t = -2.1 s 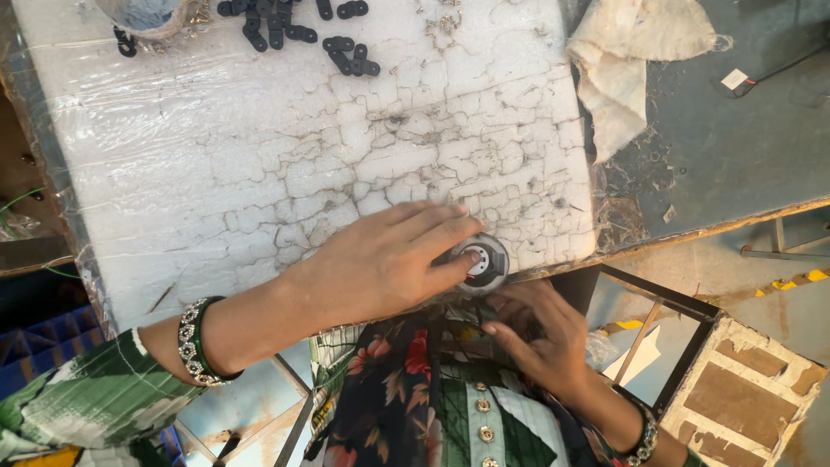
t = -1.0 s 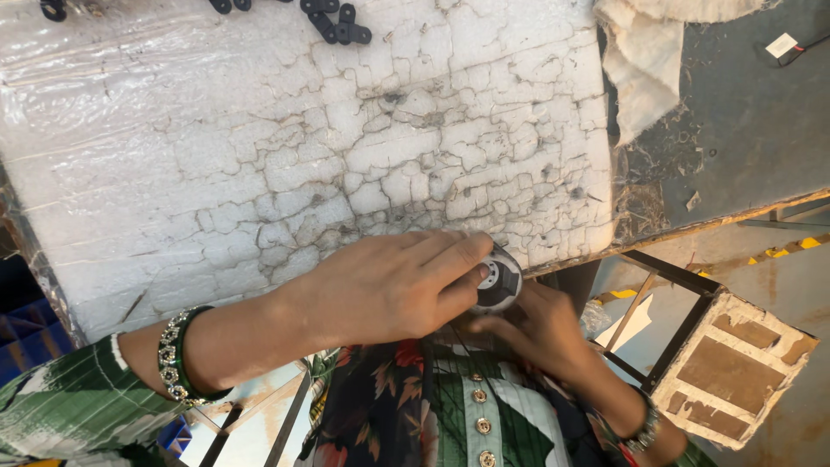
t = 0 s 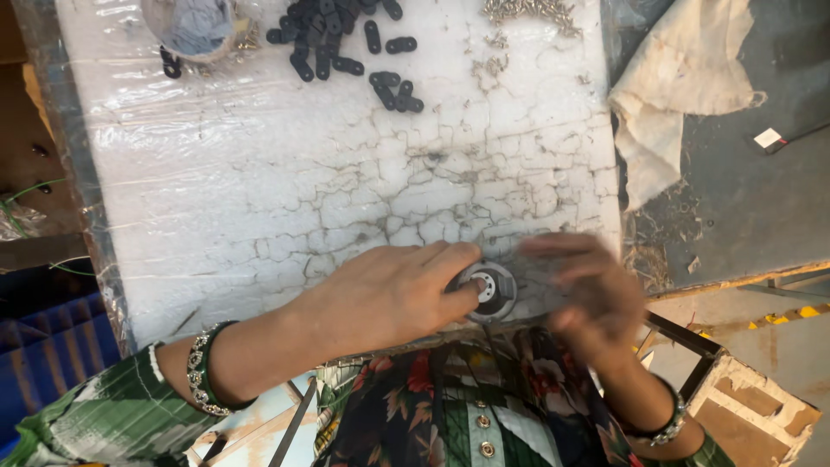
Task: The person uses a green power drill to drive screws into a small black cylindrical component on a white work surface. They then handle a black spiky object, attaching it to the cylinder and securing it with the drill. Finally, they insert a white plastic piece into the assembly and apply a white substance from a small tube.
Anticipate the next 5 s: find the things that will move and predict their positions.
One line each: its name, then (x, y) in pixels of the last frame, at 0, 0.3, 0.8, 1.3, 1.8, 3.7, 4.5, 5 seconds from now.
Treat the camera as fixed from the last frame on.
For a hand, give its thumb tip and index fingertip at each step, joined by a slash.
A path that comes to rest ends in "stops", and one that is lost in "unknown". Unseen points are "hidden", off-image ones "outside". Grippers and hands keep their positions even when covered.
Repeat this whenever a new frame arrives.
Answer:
left hand: (446, 313)/(458, 296) (452, 312)/(462, 288) (441, 316)/(458, 295) (448, 323)/(453, 298) (441, 320)/(452, 302) (440, 322)/(463, 301) (466, 324)/(466, 301) (446, 302)/(446, 286)
right hand: (544, 309)/(549, 277) (556, 167)/(572, 135) (550, 156)/(544, 140) (554, 120)/(559, 111) (476, 112)/(465, 112) unknown

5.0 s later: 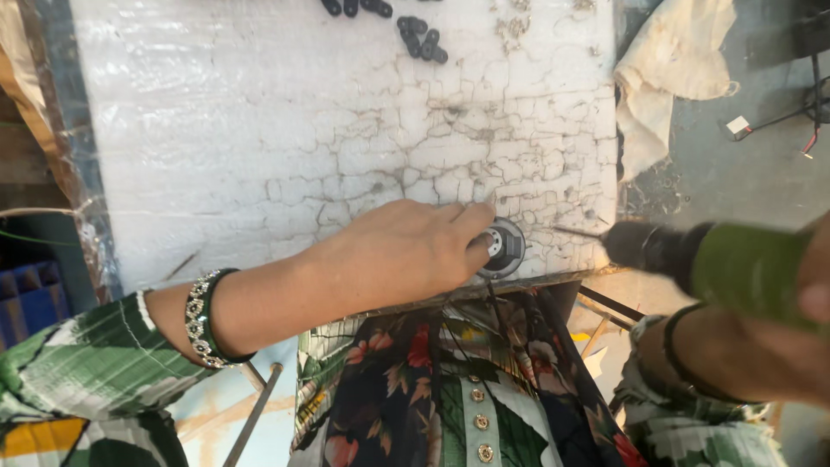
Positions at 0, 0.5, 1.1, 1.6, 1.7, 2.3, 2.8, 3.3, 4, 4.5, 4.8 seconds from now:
black cylindrical LED housing with cable: (499, 248) (498, 240) (500, 238) (502, 237) (501, 238) (500, 242) (499, 243) (499, 250) (476, 244) stops
green power drill: (739, 266) (652, 290) (642, 282) (640, 281) (635, 280) (612, 269) (629, 267) (707, 223) outside outside outside
small silver screw: hidden hidden hidden hidden hidden hidden hidden hidden hidden (488, 105) (520, 150)
left hand: (455, 262)/(456, 247) (459, 261)/(458, 246) (454, 262)/(458, 248) (456, 259)/(457, 248) (456, 261)/(459, 247) (491, 258)/(476, 234) (470, 265)/(468, 249) (475, 293)/(496, 242) (487, 20)/(485, 12) (483, 106)/(476, 104) (508, 145)/(501, 101)
right hand: outside/(819, 339) (799, 368)/(773, 377) (750, 349)/(763, 358) (730, 348)/(761, 359) (727, 354)/(762, 359) (715, 339)/(718, 321) (738, 326)/(736, 309) outside/(799, 236) outside outside outside

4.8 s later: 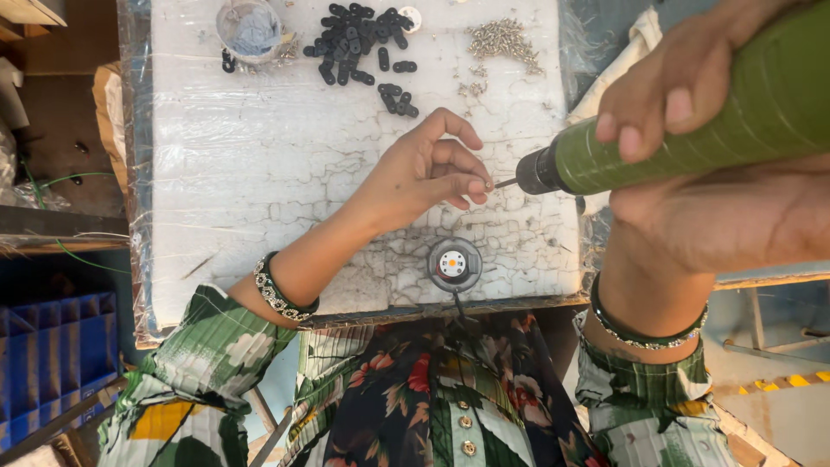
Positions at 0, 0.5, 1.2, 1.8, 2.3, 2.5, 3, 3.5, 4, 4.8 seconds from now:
black cylindrical LED housing with cable: (454, 265) (454, 265) (454, 265) (444, 252) (445, 248) stops
green power drill: (674, 130) (648, 146) (634, 169) (608, 225) (591, 229) (592, 233) (601, 238) (604, 239) (603, 235) (592, 222)
small silver screw: (492, 187) (490, 191) (471, 209) (447, 246) (443, 246) (441, 246) (437, 246) (441, 248) (443, 244) hidden
left hand: (480, 182)/(475, 149) (485, 186)/(481, 155) (477, 219)/(486, 151) (445, 294)/(449, 239) (441, 281)/(444, 239) (444, 283)/(453, 235) (448, 254)/(436, 243) (443, 255)/(437, 244) (446, 254)/(445, 243) (443, 284)/(450, 232)
right hand: outside/(719, 86) outside/(719, 126) outside/(704, 143) (786, 297)/(667, 167) (758, 305)/(655, 173) (757, 319)/(656, 183) (783, 353)/(688, 191) (781, 349)/(676, 208) (794, 328)/(692, 179) (788, 306)/(615, 193)

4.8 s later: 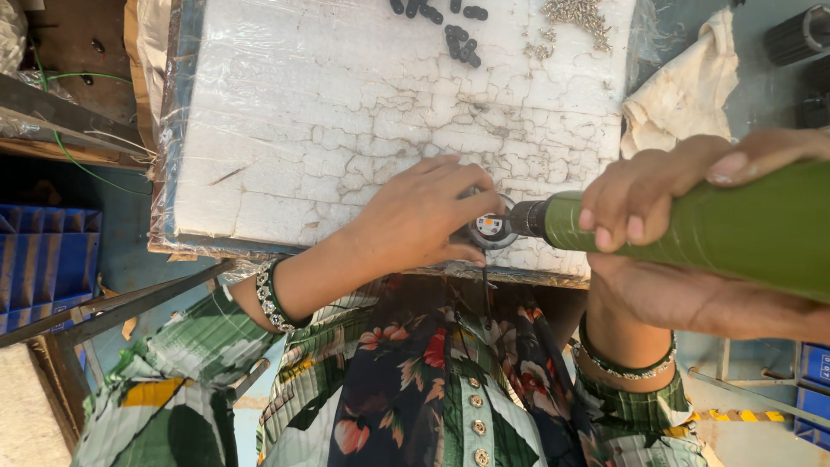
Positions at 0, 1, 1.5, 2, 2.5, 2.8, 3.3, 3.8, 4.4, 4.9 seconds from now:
black cylindrical LED housing with cable: (490, 223) (492, 225) (491, 225) (492, 221) (566, 212) (551, 226) (550, 227) (552, 230) (545, 230) (548, 224)
green power drill: (668, 223) (648, 220) (639, 184) (675, 179) (795, 227) (756, 265) (706, 275) (703, 280) (688, 276) (681, 259)
left hand: (477, 265)/(496, 211) (473, 262)/(491, 208) (476, 261)/(482, 214) (484, 260)/(491, 208) (540, 239)/(584, 192) (524, 256)/(578, 209) (525, 259)/(576, 198) (526, 259)/(576, 202) (520, 251)/(588, 191) (521, 247)/(586, 188)
right hand: outside/(707, 196) outside/(677, 182) outside/(631, 153) outside/(674, 133) outside outside outside outside/(797, 311) outside/(820, 264) outside/(795, 250)

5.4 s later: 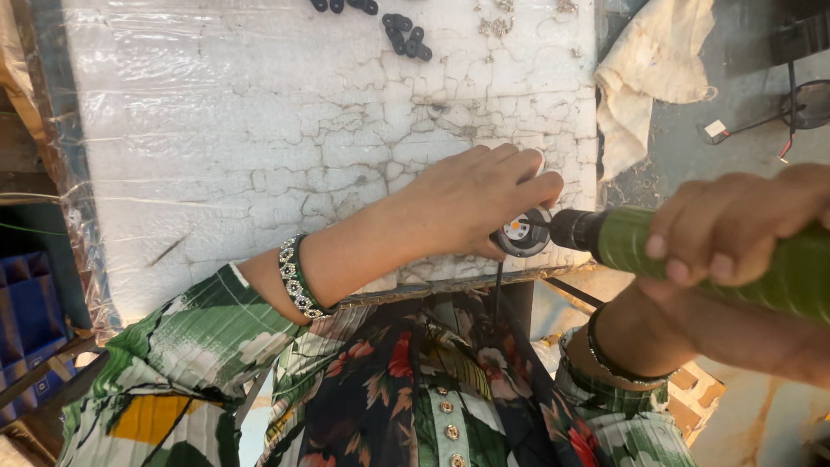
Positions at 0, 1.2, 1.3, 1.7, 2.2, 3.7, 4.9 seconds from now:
black cylindrical LED housing with cable: (523, 230) (521, 232) (523, 232) (524, 232) (529, 239) (518, 194) (515, 198)
green power drill: (674, 246) (669, 229) (681, 222) (698, 208) outside hidden hidden
left hand: (501, 255)/(544, 197) (507, 246)/(545, 197) (505, 252)/(551, 196) (501, 258)/(554, 192) (503, 256)/(555, 217) (487, 212)/(523, 181) (533, 201)/(515, 182)
right hand: outside/(770, 253) outside/(734, 183) outside/(733, 177) outside/(731, 158) outside (543, 220)/(565, 163) (497, 231)/(562, 163)

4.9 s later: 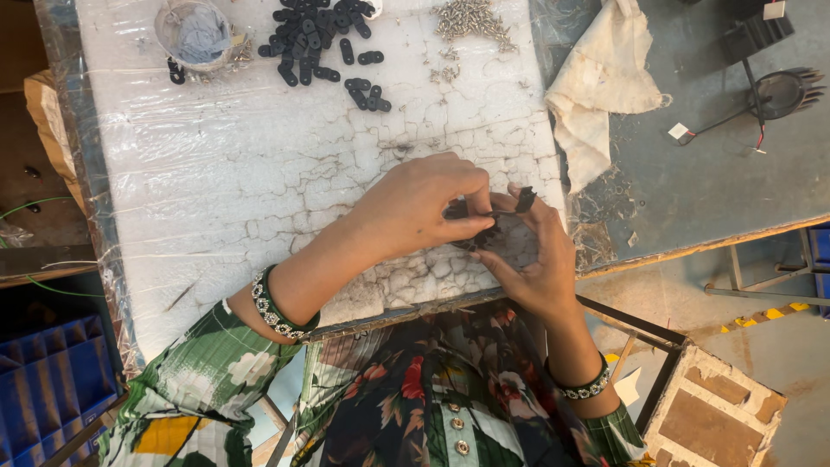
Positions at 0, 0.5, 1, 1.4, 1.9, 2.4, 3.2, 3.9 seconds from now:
small black oval plastic clip: (381, 104) (381, 104) (381, 104) (381, 104) (381, 104) (381, 104) (475, 213) hidden
left hand: (487, 226)/(469, 211) (485, 211)/(471, 147) (490, 220)/(467, 196) (470, 287)/(476, 206) (456, 281)/(473, 208) (444, 243)/(462, 199) (464, 217)/(461, 205) (475, 237)/(484, 236)
right hand: (470, 256)/(515, 187) (472, 254)/(519, 199) (560, 187)/(581, 160) (551, 107)/(565, 110) (531, 190)/(557, 152) (462, 263)/(504, 194) (457, 262)/(505, 191) (459, 262)/(511, 195)

